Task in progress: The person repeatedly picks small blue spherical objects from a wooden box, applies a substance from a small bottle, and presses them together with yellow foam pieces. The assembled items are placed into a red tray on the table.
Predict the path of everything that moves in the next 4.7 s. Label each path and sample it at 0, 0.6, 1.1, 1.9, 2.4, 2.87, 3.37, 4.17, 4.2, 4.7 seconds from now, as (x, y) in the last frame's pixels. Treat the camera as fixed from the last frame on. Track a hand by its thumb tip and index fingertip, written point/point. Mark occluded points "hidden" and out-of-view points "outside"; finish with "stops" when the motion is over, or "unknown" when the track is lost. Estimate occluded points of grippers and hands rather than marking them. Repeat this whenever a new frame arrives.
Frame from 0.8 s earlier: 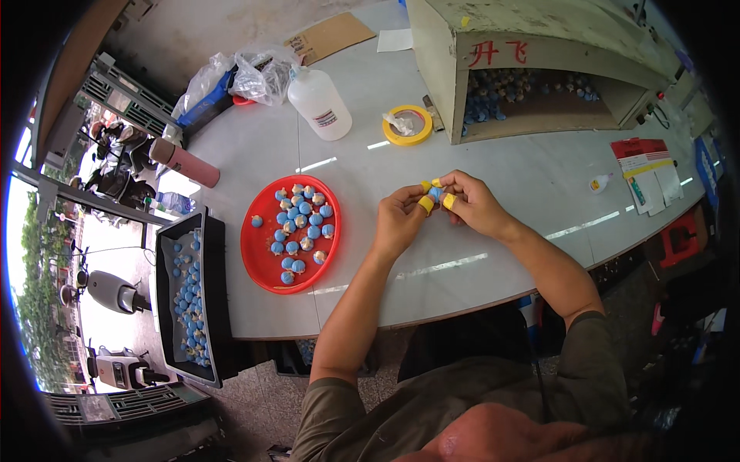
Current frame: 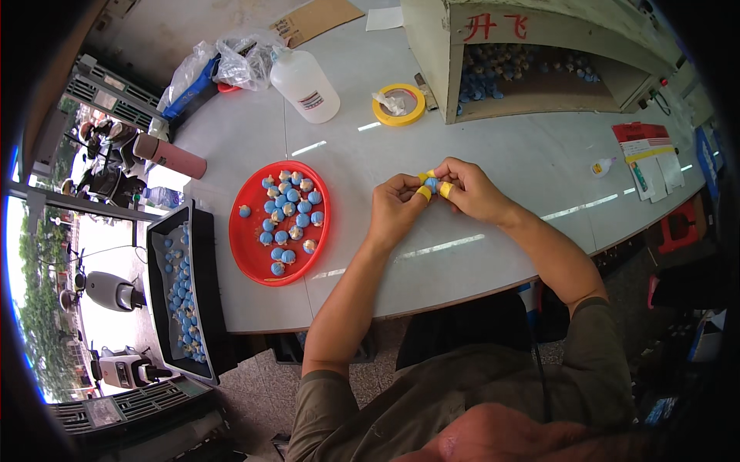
left hand: (425, 189)/(425, 184) (422, 185)/(424, 181) (426, 188)/(427, 180) (424, 189)/(423, 180) (425, 193)/(425, 185) (423, 183)/(425, 179) (420, 176)/(420, 172) (339, 171)/(361, 159) (343, 170)/(364, 159) (360, 167)/(381, 160)
right hand: (439, 188)/(434, 182) (438, 185)/(431, 180) (440, 185)/(436, 180) (441, 183)/(439, 178) (442, 187)/(442, 183) (439, 183)/(437, 180) (437, 180)/(433, 180) (481, 124)/(479, 114) (482, 119)/(480, 109) (501, 80)/(483, 59)

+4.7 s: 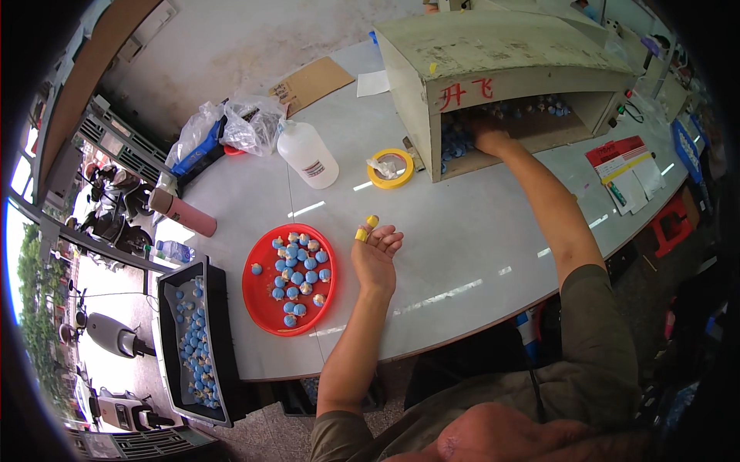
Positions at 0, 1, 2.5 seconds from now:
small glue bottle: (576, 193) (576, 193) (466, 230)
left hand: (359, 227)/(377, 220) (427, 239)/(427, 229) (430, 249)/(430, 241)
right hand: (479, 132)/(461, 114) (434, 245)/(429, 225) (456, 240)/(457, 226)

